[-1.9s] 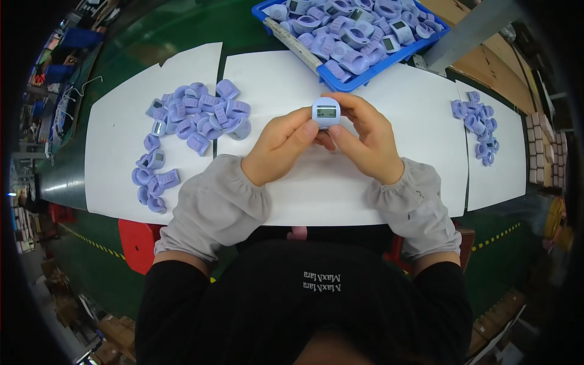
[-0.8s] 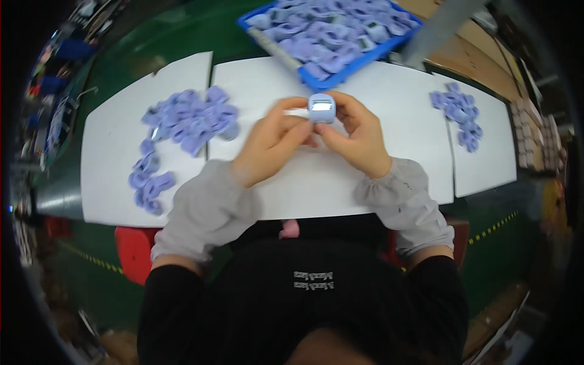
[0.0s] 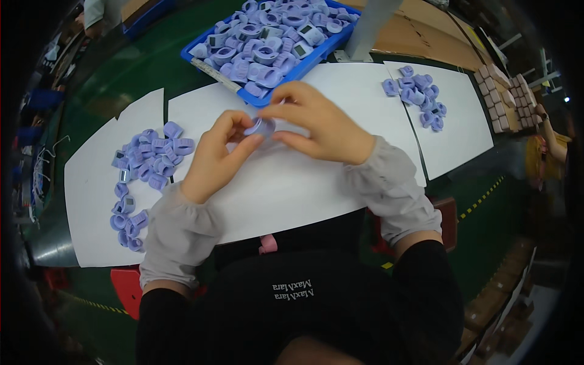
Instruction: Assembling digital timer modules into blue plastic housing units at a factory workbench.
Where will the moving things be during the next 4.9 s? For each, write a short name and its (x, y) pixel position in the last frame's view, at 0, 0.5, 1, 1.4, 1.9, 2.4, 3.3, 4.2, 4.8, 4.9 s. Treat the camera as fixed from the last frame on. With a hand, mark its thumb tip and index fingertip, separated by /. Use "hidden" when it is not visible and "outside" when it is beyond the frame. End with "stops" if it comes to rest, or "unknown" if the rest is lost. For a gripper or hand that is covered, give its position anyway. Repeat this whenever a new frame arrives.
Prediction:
lavender ring-shaped digital timer: (260, 129) (247, 121) (252, 122) stops
left hand: (254, 140)/(250, 125) (249, 136)/(256, 121) (250, 136)/(265, 126) (253, 137)/(263, 125) (255, 137)/(266, 123) stops
right hand: (285, 126)/(272, 106) (266, 136)/(263, 114) (265, 137)/(251, 108) (266, 135)/(254, 107) (267, 136)/(255, 108) (267, 138)/(256, 111) stops

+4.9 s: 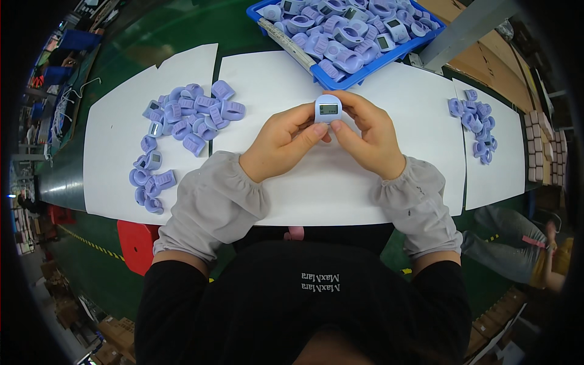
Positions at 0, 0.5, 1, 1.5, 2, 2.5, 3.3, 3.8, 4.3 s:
lavender ring-shaped digital timer: (328, 109) (328, 109) (327, 109) (319, 110) (339, 115) (485, 131) (473, 138) stops
lavender ring-shaped digital timer: (233, 110) (233, 110) (233, 110) (233, 110) (233, 110) (245, 104) (314, 115) (324, 106) (325, 110)
left hand: (323, 129)/(333, 112) (323, 130)/(334, 111) (318, 128)/(331, 111) (322, 129)/(326, 114) (325, 135)/(329, 113) (232, 105)/(244, 92) (310, 124)/(311, 105) (316, 121)/(327, 110) (320, 127)/(329, 112)
right hand: (334, 126)/(327, 95) (335, 126)/(327, 94) (335, 129)/(327, 92) (335, 135)/(324, 89) (330, 134)/(326, 98) (474, 125)/(487, 118) (311, 133)/(316, 101) (336, 124)/(336, 82) (332, 134)/(324, 92)

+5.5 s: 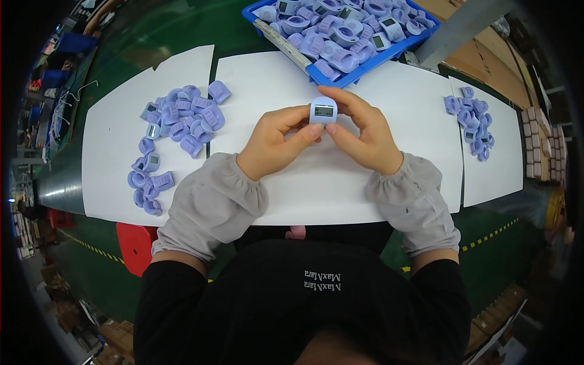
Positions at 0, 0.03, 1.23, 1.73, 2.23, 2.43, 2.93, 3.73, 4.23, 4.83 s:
lavender ring-shaped digital timer: (323, 110) (324, 110) (326, 110) (324, 111) (324, 112) (324, 111) (326, 111) (328, 113) (318, 103) (303, 98)
left hand: (315, 128)/(326, 116) (315, 127)/(326, 116) (314, 125)/(328, 115) (314, 128)/(326, 114) (314, 129)/(326, 114) (315, 129)/(326, 113) (318, 131)/(328, 115) (318, 132)/(326, 113) (319, 121)/(323, 104) (307, 115)/(311, 100)
right hand: (331, 128)/(321, 92) (331, 128)/(321, 93) (329, 130)/(321, 95) (326, 133)/(320, 91) (328, 136)/(321, 90) (329, 134)/(321, 90) (335, 127)/(324, 96) (336, 130)/(327, 100) (338, 134)/(322, 84) (322, 132)/(311, 83)

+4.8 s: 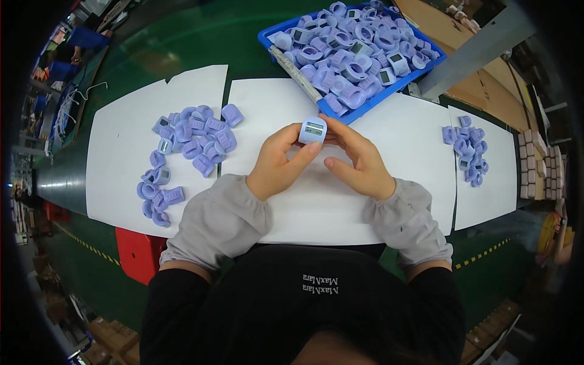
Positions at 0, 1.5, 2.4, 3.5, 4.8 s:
lavender ring-shaped digital timer: (232, 115) (254, 99) (247, 105) (316, 121) (330, 140)
left hand: (316, 147)/(319, 131) (247, 109)/(251, 97) (237, 102)/(245, 89) (308, 135)/(315, 123) (320, 157)/(327, 139)
right hand: (328, 163)/(321, 116) (334, 64)/(319, 47) (276, 97)/(276, 93) (349, 133)/(343, 102) (332, 156)/(326, 125)

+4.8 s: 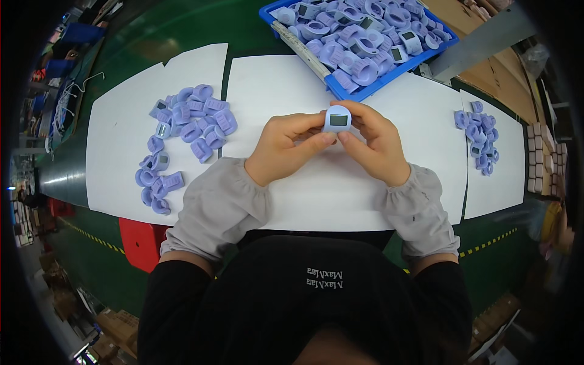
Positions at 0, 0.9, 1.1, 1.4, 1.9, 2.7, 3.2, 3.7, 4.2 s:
lavender ring-shaped digital timer: (338, 120) (407, 27) (417, 12) hidden hidden hidden hidden hidden hidden
lavender ring-shaped digital timer: (225, 121) (225, 121) (225, 121) (221, 115) (336, 127) (334, 116) (330, 111) (336, 117) (335, 115)
left hand: (327, 137)/(335, 118) (272, 115)/(265, 102) (216, 112)/(209, 101) (230, 120)/(216, 111) (328, 135)/(326, 109) (335, 134)/(328, 110) (326, 123)/(325, 107) (331, 133)/(340, 116) (329, 131)/(338, 114)
right hand: (341, 137)/(334, 103) (404, 40)/(412, 19) (420, 22)/(425, 8) (380, 68)/(377, 44) (330, 148)/(324, 105) (353, 135)/(347, 94) (346, 131)/(340, 94) (350, 128)/(340, 95) (342, 136)/(338, 99)

